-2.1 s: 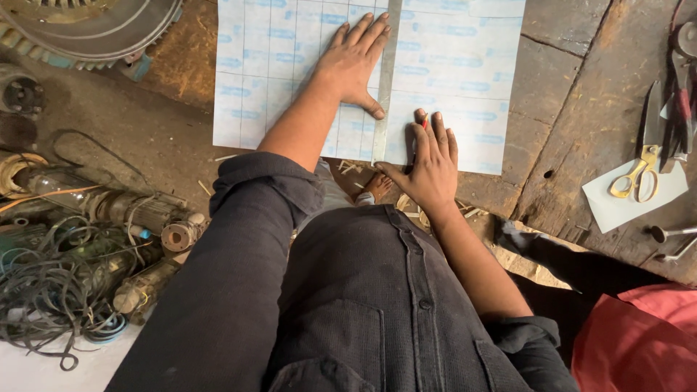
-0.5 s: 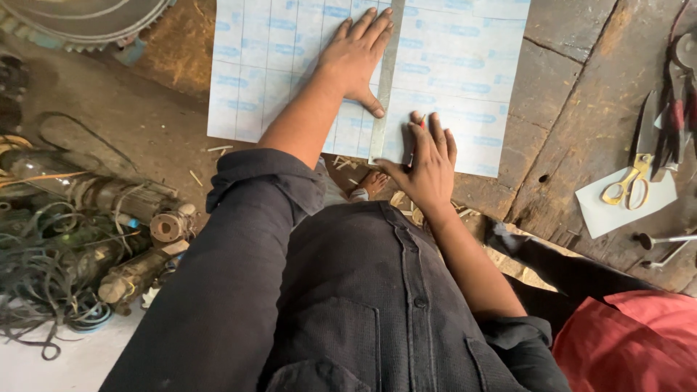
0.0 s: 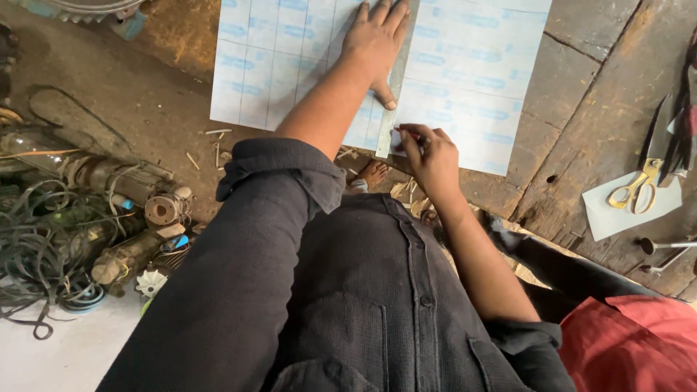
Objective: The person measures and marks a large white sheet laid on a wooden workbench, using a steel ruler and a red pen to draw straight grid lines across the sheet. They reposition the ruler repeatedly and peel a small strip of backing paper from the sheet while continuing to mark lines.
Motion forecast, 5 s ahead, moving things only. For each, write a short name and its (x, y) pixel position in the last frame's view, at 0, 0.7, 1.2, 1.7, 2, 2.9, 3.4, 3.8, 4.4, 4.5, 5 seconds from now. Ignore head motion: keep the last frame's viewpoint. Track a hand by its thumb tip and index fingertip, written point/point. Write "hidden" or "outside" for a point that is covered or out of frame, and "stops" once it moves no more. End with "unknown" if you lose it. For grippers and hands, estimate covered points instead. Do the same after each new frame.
steel ruler: (400, 62) (404, 57) (405, 62) (390, 48) (389, 41) stops
red pen: (414, 137) (419, 92) (423, 83) (449, 153) (454, 153) (499, 151) (502, 153) (499, 153) (495, 153) (492, 153) (504, 57)
large white sheet with blue print: (379, 54) (379, 54) (379, 54) (379, 54) (379, 54) outside (384, 4) (378, 11) stops
left hand: (385, 109)/(406, 7) (387, 114)/(405, 15) (386, 119)/(408, 20) (382, 97)/(391, 4) (289, 113)/(278, 82) (277, 91)/(284, 80) (310, 105)/(314, 91) (333, 124)/(352, 117) (362, 130)/(386, 132) (360, 129)/(384, 127) (327, 139)/(336, 98)
right hand: (403, 136)/(404, 129) (411, 83)/(411, 62) (415, 66)/(416, 56) (439, 153)/(439, 141) (447, 147)/(445, 137) (491, 145)/(488, 132) (501, 147)/(495, 134) (498, 147)/(492, 134) (490, 142)/(487, 130) (485, 142)/(485, 131) (501, 41)/(515, 20)

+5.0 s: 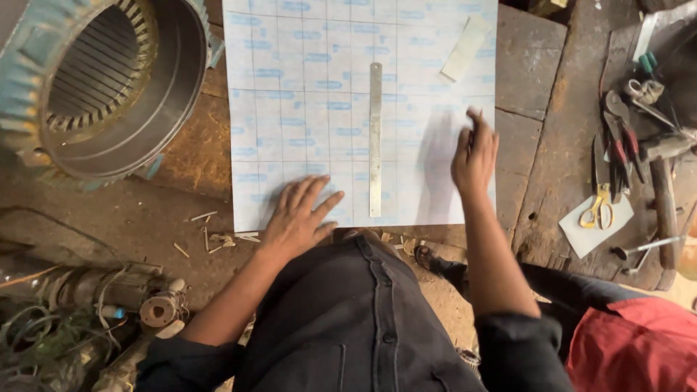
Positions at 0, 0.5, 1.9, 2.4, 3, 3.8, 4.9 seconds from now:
red pen: (472, 135) (434, 121) (441, 244) (434, 240) (429, 230) (446, 212) (443, 150)
small translucent paper strip: (465, 48) (439, 87) (408, 235) (405, 237) (405, 235) (408, 221) (415, 102)
left hand: (336, 222)/(339, 187) (324, 228)/(323, 177) (396, 234)/(399, 214) (394, 235)/(396, 215) (393, 235)/(397, 216) (393, 214)/(397, 195) (400, 109)/(407, 88)
right hand: (466, 124)/(472, 108) (427, 123)/(428, 99) (433, 235)/(431, 225) (426, 234)/(429, 226) (419, 225)/(422, 216) (438, 208)/(439, 203) (435, 146)/(436, 141)

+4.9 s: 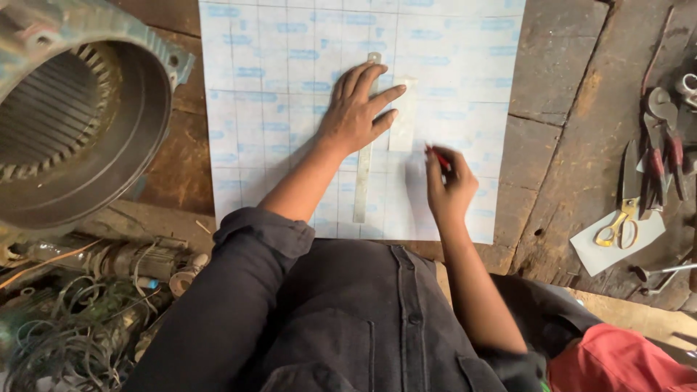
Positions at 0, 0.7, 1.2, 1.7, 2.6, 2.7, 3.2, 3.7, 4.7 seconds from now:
steel ruler: (366, 144) (366, 144) (366, 144) (366, 144) (366, 144) (366, 144) (366, 144) (366, 144) (396, 173)
red pen: (441, 159) (432, 110) (437, 124) (434, 129) (431, 148) (431, 148) outside outside (445, 203)
small translucent paper strip: (403, 114) (404, 118) (403, 44) outside (411, 3) (410, 5) (412, 10) (414, 9) (544, 97)
left hand: (395, 112)/(402, 88) (397, 116)/(402, 91) (402, 34)/(407, 1) outside outside outside outside outside (389, 216)/(399, 158)
right hand: (432, 155)/(434, 149) (423, 104)/(424, 94) (431, 119)/(431, 110) (429, 122)/(430, 113) (424, 142)/(425, 134) (424, 142)/(426, 134) outside outside (410, 228)/(434, 203)

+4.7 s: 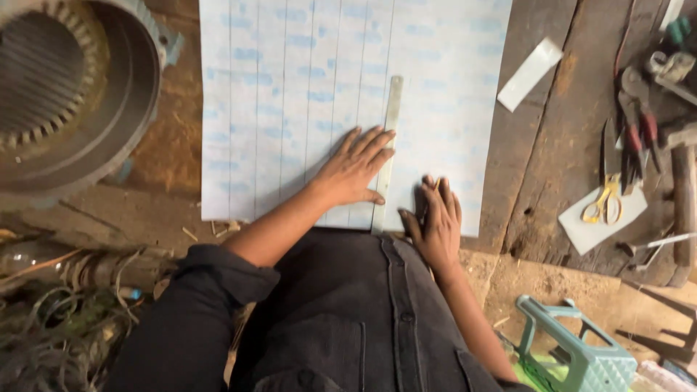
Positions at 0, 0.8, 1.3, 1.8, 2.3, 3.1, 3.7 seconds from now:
red pen: (436, 185) (430, 182) (429, 180) (428, 180) (423, 209) (415, 182) (426, 151)
left hand: (381, 202)/(388, 144) (385, 185)/(393, 101) (384, 188)/(394, 99) (384, 189)/(394, 99) (382, 182)/(394, 97) (385, 185)/(394, 100) (385, 185)/(395, 102)
right hand: (402, 212)/(425, 185) (386, 227)/(422, 182) (385, 226)/(421, 182) (384, 226)/(420, 180) (419, 206)/(416, 194) (402, 170)/(402, 155) (413, 137)/(410, 128)

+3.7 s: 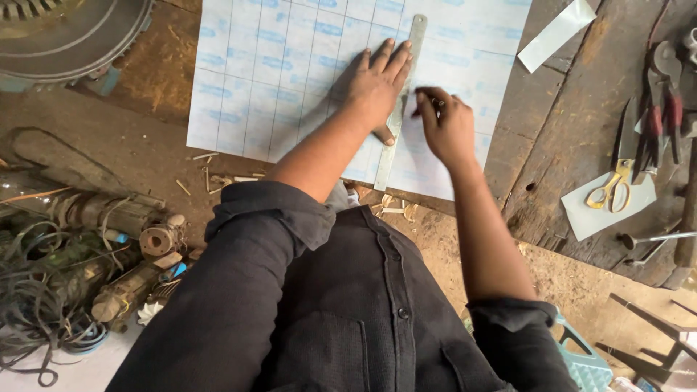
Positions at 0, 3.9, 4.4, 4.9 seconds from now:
steel ruler: (400, 102) outside outside outside
red pen: (433, 105) hidden (559, 37) (493, 190)
small translucent paper strip: (556, 35) (556, 35) (558, 34) (498, 164)
left hand: (385, 145)/(408, 55) (413, 49)/outside (406, 43)/outside (245, 116)/(237, 90)

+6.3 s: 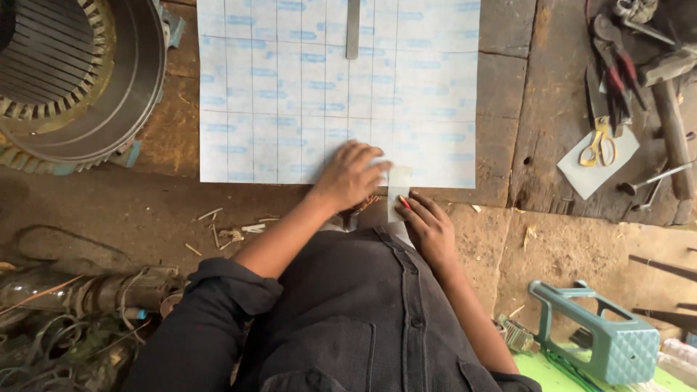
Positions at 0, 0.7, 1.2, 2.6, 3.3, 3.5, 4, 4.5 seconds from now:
red pen: (405, 203) (448, 220) (423, 194) (433, 164) (435, 152) (439, 93) (432, 68) (429, 67)
small translucent paper strip: (399, 193) (397, 200) (398, 200) (403, 136) (403, 83) stops
left hand: (383, 179)/(391, 160) (390, 199)/(394, 180) (391, 199)/(395, 181) (399, 129)/(402, 106) (401, 74)/(405, 51) stops
right hand: (407, 216)/(400, 206) (438, 209)/(436, 196) (418, 191)/(419, 183) (428, 159)/(426, 153) (430, 147)/(424, 142) (429, 83)/(428, 78) (423, 61)/(422, 53) (423, 57)/(423, 51)

